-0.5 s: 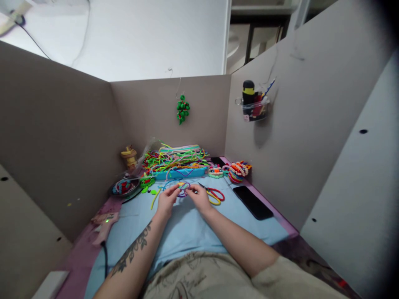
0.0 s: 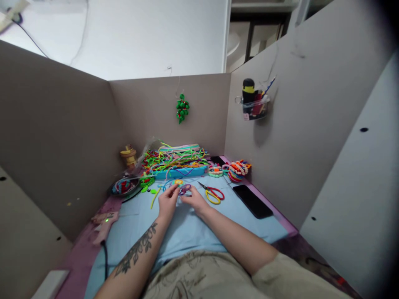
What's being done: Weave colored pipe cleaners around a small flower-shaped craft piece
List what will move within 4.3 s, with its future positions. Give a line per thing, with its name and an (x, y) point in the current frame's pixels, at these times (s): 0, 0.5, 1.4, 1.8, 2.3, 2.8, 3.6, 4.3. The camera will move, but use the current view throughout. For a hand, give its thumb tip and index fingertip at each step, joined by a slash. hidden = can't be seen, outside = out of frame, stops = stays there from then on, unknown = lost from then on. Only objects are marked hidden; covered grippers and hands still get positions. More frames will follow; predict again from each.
right hand: (180, 196)/(182, 190) (184, 189)/(183, 189) (190, 191)/(193, 184) (183, 197)/(180, 193) (184, 196)/(180, 195) (185, 191)/(185, 194) (187, 190)/(185, 189) (188, 188)/(189, 189)

